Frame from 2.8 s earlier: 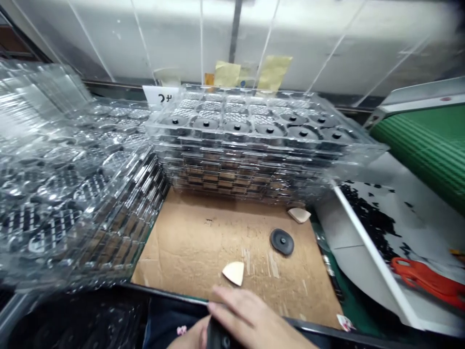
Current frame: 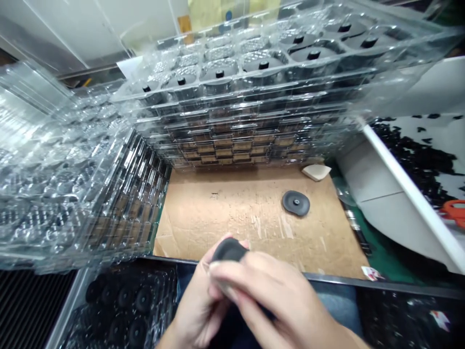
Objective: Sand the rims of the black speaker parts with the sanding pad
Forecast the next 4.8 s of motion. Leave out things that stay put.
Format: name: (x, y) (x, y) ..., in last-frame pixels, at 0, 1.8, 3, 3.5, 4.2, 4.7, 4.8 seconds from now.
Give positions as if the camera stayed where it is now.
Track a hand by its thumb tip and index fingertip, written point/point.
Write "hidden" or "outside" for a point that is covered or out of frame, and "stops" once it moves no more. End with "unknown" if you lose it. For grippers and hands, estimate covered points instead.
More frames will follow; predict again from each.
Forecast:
black oval speaker part: (232, 260) (234, 261) (249, 270) (242, 274) (239, 263) (232, 250) (236, 251)
cream triangular sanding pad: (227, 289) (267, 304) (261, 255) (263, 263) (267, 274) (261, 258) (268, 253)
left hand: (232, 277)/(233, 239) (228, 286)/(219, 231) (242, 276)/(240, 238) (236, 283)/(240, 243) (239, 272)/(236, 241) (225, 257)/(227, 231) (230, 259)/(231, 230)
right hand: (245, 276)/(221, 268) (273, 274)/(259, 266) (270, 264)/(246, 259) (260, 249)/(250, 246) (276, 266)/(247, 264) (268, 248)/(259, 244) (269, 246)/(259, 239)

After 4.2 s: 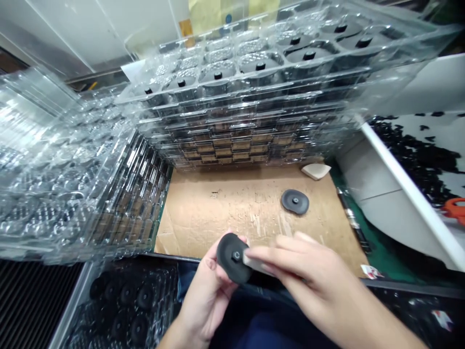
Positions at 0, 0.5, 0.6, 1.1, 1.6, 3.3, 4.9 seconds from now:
black oval speaker part: (235, 258) (228, 246) (232, 246) (231, 265) (250, 298) (221, 249) (225, 275)
cream triangular sanding pad: (259, 266) (258, 255) (264, 249) (225, 245) (230, 271) (254, 235) (229, 236)
left hand: (233, 265)/(232, 237) (220, 251)/(224, 228) (225, 253)/(228, 227) (235, 268)/(235, 237) (244, 297)/(257, 271) (211, 259)/(218, 227) (202, 292)/(232, 241)
right hand: (269, 260)/(241, 258) (265, 245)/(256, 242) (265, 243)/(256, 236) (242, 259)/(220, 245) (254, 277)/(224, 283) (255, 234)/(245, 231) (244, 241)/(223, 240)

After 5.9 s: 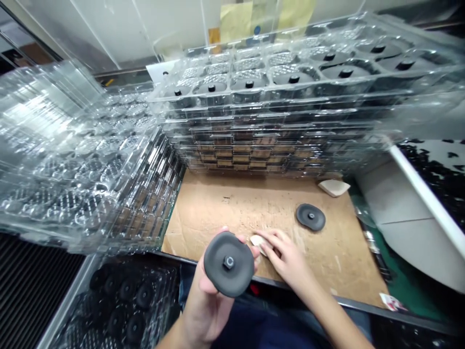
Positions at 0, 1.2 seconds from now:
black oval speaker part: (229, 264) (270, 276)
left hand: (207, 283)/(222, 233) (255, 284)/(261, 272)
right hand: (268, 241)/(259, 235) (277, 261)/(274, 254)

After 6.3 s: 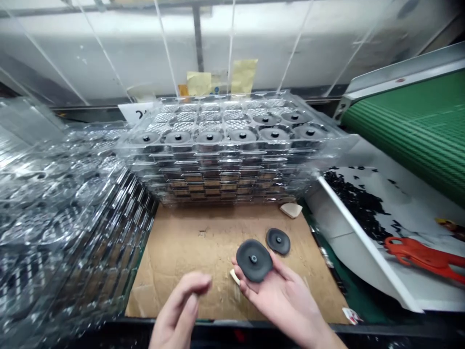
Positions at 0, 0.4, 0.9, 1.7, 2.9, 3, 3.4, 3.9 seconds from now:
black oval speaker part: (254, 260) (245, 321) (215, 294) (207, 293) (228, 339) (233, 319) (226, 320) (223, 317)
cream triangular sanding pad: (236, 278) (236, 278) (236, 278) (233, 305) (237, 306) (243, 341) outside outside
left hand: (196, 297)/(203, 279) (235, 318)/(248, 288) (200, 291)/(216, 274) (194, 297)/(200, 272) (243, 337)/(233, 289) (239, 337)/(231, 291) (234, 335)/(218, 282) (229, 333)/(214, 281)
right hand: (265, 250)/(234, 256) (260, 293)/(224, 321) (251, 308)/(233, 315) (240, 301)/(230, 294) (244, 337)/(222, 316) (247, 344)/(226, 331) (261, 347)/(241, 337) (255, 325)/(237, 320)

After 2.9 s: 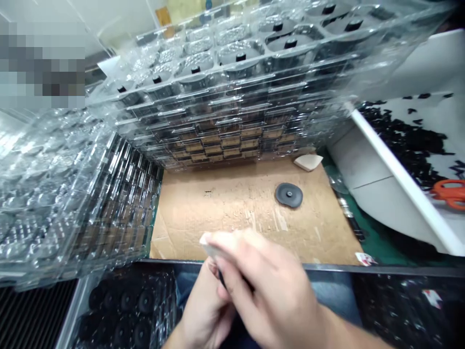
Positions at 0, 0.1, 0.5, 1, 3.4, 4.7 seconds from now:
black oval speaker part: (225, 277) (231, 262) (224, 263) (222, 260) (243, 291) (240, 292)
cream triangular sanding pad: (215, 251) (218, 284) (240, 297) (237, 295) hidden hidden
left hand: (239, 277)/(234, 238) (236, 276)/(231, 239) (230, 275)/(218, 233) (226, 273)/(215, 232) (248, 271)/(246, 242) (228, 285)/(240, 251)
right hand: (237, 277)/(214, 260) (241, 282)/(218, 272) (256, 285)/(236, 276) (252, 268)/(233, 263) (252, 263)/(226, 270) (254, 259)/(228, 263)

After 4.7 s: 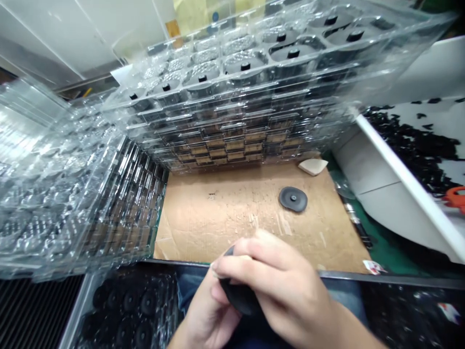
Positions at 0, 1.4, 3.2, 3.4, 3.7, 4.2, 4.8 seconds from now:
black oval speaker part: (241, 291) (233, 262) (237, 302) (241, 301) (240, 298) (229, 260) (237, 250)
cream triangular sanding pad: hidden (285, 253) hidden hidden (249, 276) (264, 285) (226, 270)
left hand: (229, 283)/(242, 251) (224, 294)/(228, 234) (225, 290)/(247, 266) (233, 312)/(255, 266) (238, 307)/(259, 267) (226, 280)/(224, 233) (236, 273)/(236, 234)
right hand: (255, 258)/(230, 262) (278, 252)/(267, 241) (240, 277)/(223, 281) (248, 282)/(223, 297) (259, 272)/(234, 286) (266, 279)/(252, 273) (254, 282)/(229, 265)

